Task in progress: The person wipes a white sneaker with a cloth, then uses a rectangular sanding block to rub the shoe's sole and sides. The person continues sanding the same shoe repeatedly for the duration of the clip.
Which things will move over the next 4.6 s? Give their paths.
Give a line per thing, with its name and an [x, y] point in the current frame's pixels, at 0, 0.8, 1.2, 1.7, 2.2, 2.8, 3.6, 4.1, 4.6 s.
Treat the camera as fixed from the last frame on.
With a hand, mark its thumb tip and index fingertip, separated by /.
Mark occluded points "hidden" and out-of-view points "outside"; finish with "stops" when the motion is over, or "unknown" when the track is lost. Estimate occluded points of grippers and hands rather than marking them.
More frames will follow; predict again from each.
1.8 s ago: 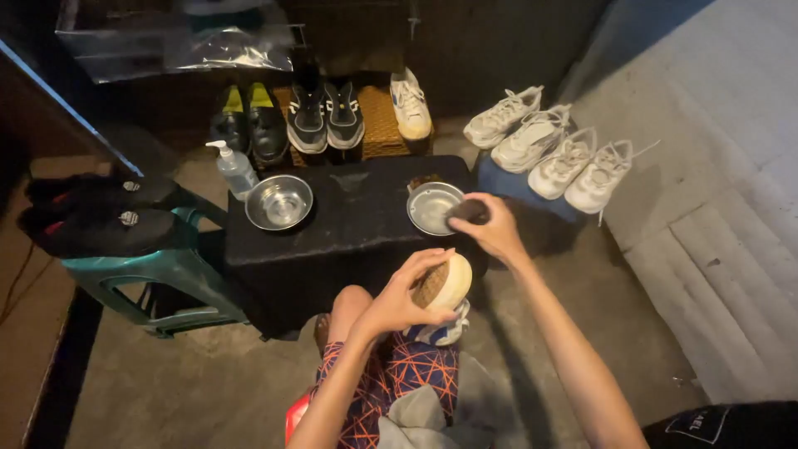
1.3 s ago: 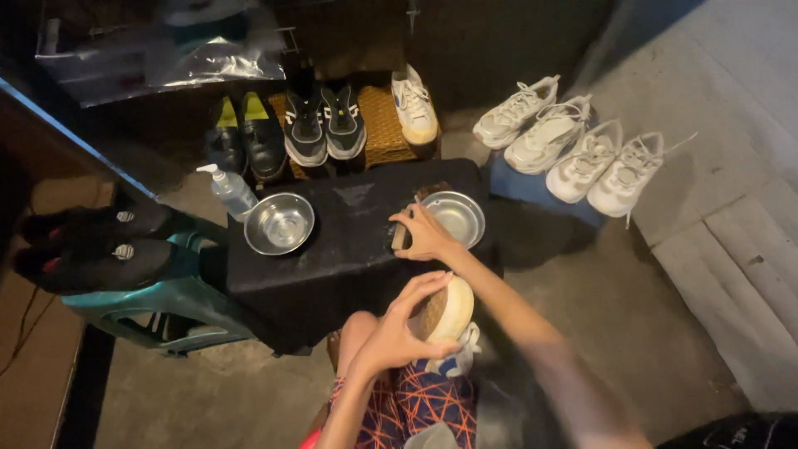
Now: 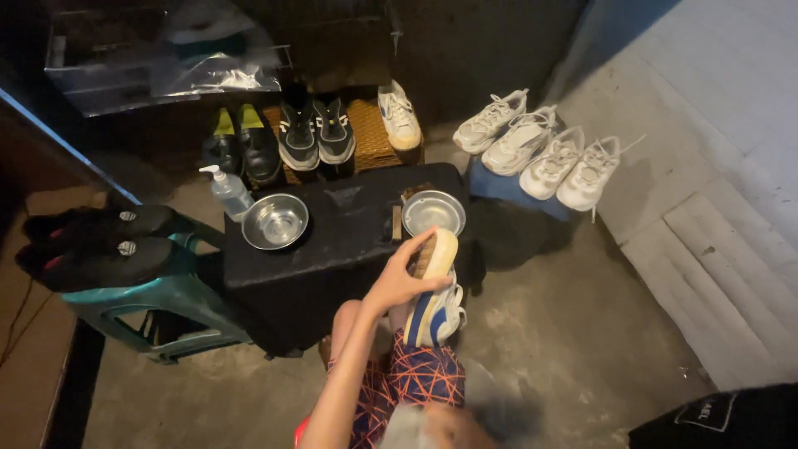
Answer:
white sneaker with blue stripes and gum sole: [434, 287] [409, 302] [408, 305] [411, 311] [414, 307] [420, 281] [420, 287] [425, 292] [437, 311]
grey cloth: [405, 430] [428, 304] [424, 307] [430, 308] [435, 306] [435, 311] [465, 309] [442, 297] [445, 291]
left hand: [448, 280]/[438, 228] [435, 290]/[429, 230] [426, 248]/[429, 228] [448, 251]/[445, 232] [446, 252]/[448, 226] [446, 242]/[447, 223] [447, 297]/[428, 223] [452, 306]/[429, 238] [461, 337]/[419, 237]
right hand: [433, 425]/[421, 413] [424, 248]/[432, 238] [418, 253]/[427, 238] [429, 259]/[443, 251] [423, 274]/[436, 278] [444, 281]/[456, 275] [487, 286]/[499, 265] [428, 249]/[434, 254] [438, 279]/[435, 274]

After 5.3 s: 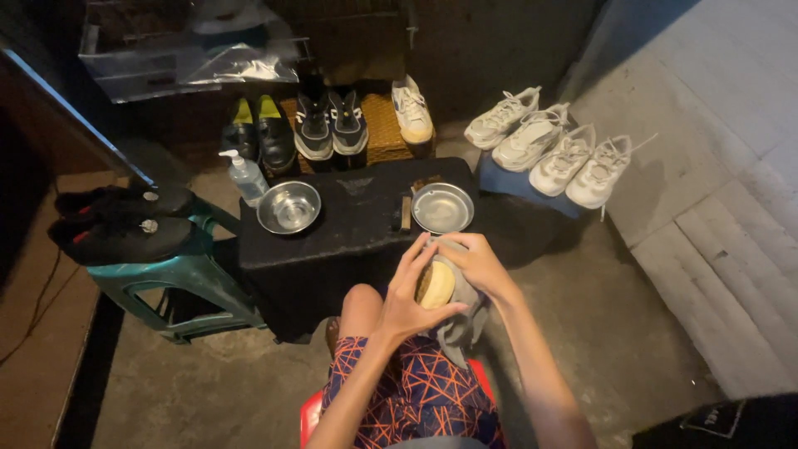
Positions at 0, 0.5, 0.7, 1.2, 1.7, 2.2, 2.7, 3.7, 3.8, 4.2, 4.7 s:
white sneaker with blue stripes and gum sole: [436, 289] [421, 287] [426, 288] [423, 287] [427, 287] [424, 292] [425, 288] [432, 280] [432, 283] [440, 279] [428, 267]
grey cloth: [463, 306] [466, 298] [463, 272] [460, 286] [465, 297] [452, 290] [458, 308] [433, 388] [414, 271] stops
left hand: [467, 309]/[436, 244] [438, 288]/[420, 234] [439, 291]/[424, 247] [433, 289]/[421, 246] [433, 284]/[427, 247] [441, 279]/[432, 251] [434, 283]/[423, 232] [465, 308]/[451, 242] [465, 314]/[455, 248] [461, 312]/[449, 247] [453, 302]/[440, 240]
right hand: [428, 246]/[427, 248] [443, 244]/[446, 241] [460, 225]/[454, 228] [458, 234]/[455, 240] [442, 240]/[445, 242] [438, 240]/[437, 246] [457, 252]/[448, 244] [410, 435]/[387, 397] unknown

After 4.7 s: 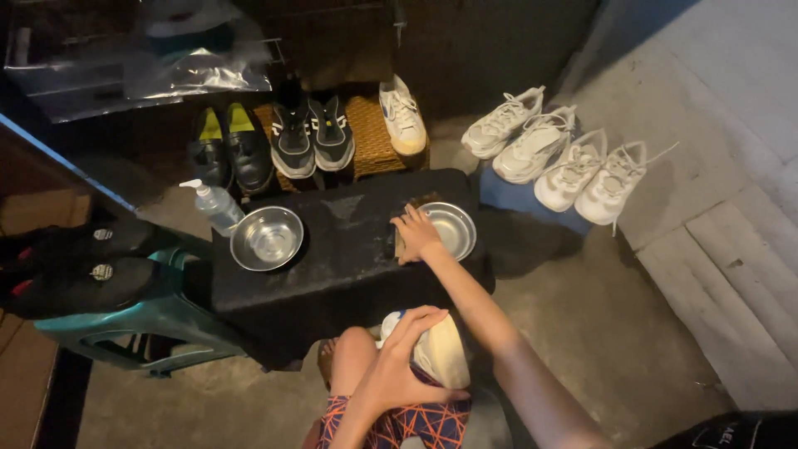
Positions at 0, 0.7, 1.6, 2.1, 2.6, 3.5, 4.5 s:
white sneaker with blue stripes and gum sole: [434, 349] [431, 345] [438, 343] [435, 338] [435, 343] [448, 347] [446, 338]
dark rectangular scrubbing block: [400, 241] [447, 236] [453, 232] [452, 232] [470, 233] [493, 352] [479, 330]
left hand: [464, 395]/[448, 315] [463, 383]/[447, 313] [468, 378]/[452, 318] [461, 371]/[443, 313] [464, 375]/[451, 314] [483, 383]/[471, 318] [484, 368]/[459, 291]
right hand: [400, 266]/[391, 219] [435, 254]/[446, 214] [438, 235]/[462, 204] [438, 236]/[464, 207] [457, 239]/[476, 206] [492, 383]/[473, 313] [490, 367]/[455, 292]

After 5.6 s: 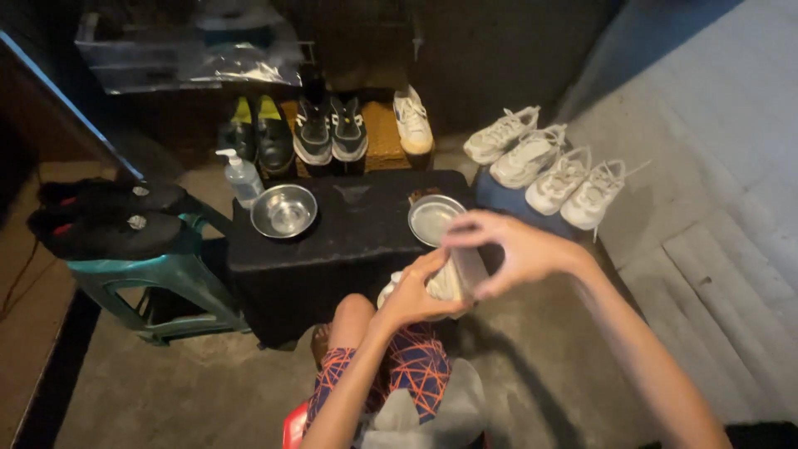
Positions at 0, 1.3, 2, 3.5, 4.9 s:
dark rectangular scrubbing block: [468, 263] [469, 253] [458, 289] [459, 234] [467, 241]
left hand: [469, 311]/[454, 255] [459, 308]/[452, 243] [453, 305]/[448, 241] [458, 324]/[445, 251] [456, 312]/[444, 247]
right hand: [471, 296]/[443, 234] [460, 299]/[455, 236] [454, 321]/[445, 269] [453, 257]/[447, 224] [458, 260]/[460, 222]

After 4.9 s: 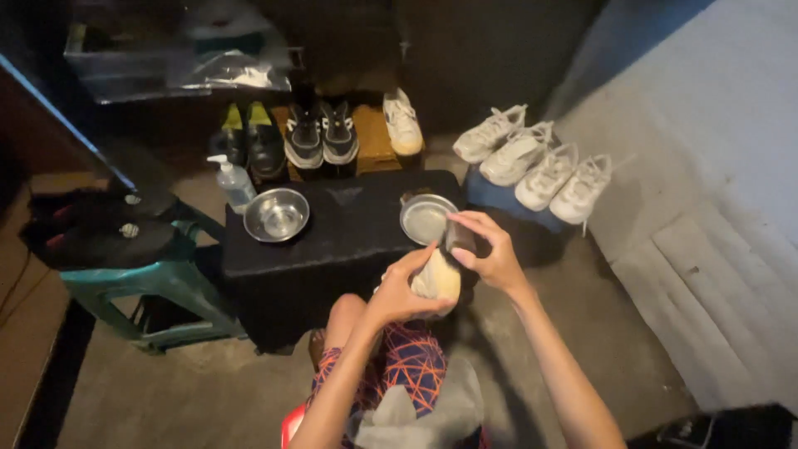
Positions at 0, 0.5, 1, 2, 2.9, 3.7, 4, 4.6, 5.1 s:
dark rectangular scrubbing block: [460, 238] [454, 255] [454, 231] [439, 262] [439, 237] [454, 241] [450, 249] [464, 229] [450, 239]
left hand: [451, 308]/[438, 245] [446, 308]/[433, 243] [453, 312]/[440, 248] [455, 312]/[446, 258] [453, 315]/[441, 257] [444, 307]/[430, 246] [448, 303]/[438, 241] [458, 297]/[447, 241] [449, 292]/[441, 237]
right hand: [452, 257]/[453, 220] [448, 262]/[447, 222] [445, 248]/[441, 222] [436, 272]/[423, 233] [428, 255]/[425, 231] [447, 250]/[447, 218] [441, 271]/[447, 221] [453, 271]/[453, 214] [445, 277]/[442, 218]

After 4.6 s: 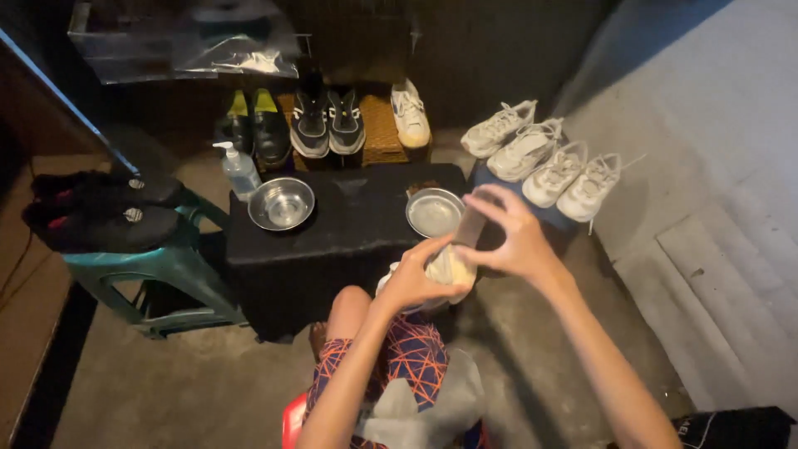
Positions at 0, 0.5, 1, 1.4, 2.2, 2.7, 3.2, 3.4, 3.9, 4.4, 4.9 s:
white sneaker with blue stripes and gum sole: [443, 271] [429, 267] [428, 270] [437, 264] [435, 262] [434, 262] [433, 260] [439, 263] [434, 258] stops
dark rectangular scrubbing block: [471, 226] [457, 237] [456, 258] [474, 228] [472, 255] [476, 253] [472, 257] [486, 243] [478, 235] [468, 257] [470, 264]
left hand: [463, 295]/[453, 237] [454, 289]/[447, 234] [454, 287]/[444, 230] [459, 287]/[448, 225] [456, 289]/[446, 227] [454, 287]/[443, 226] [455, 284]/[443, 222] [455, 285]/[443, 223] [455, 283]/[445, 221] [447, 285]/[442, 222] [450, 288]/[447, 223]
right hand: [459, 268]/[461, 211] [451, 275]/[450, 214] [454, 290]/[441, 230] [452, 266]/[467, 207] [455, 276]/[482, 226] [458, 272]/[488, 224] [456, 278]/[483, 227] [460, 274]/[486, 222] [456, 274]/[474, 216] [468, 295]/[459, 238] [470, 299]/[457, 244]

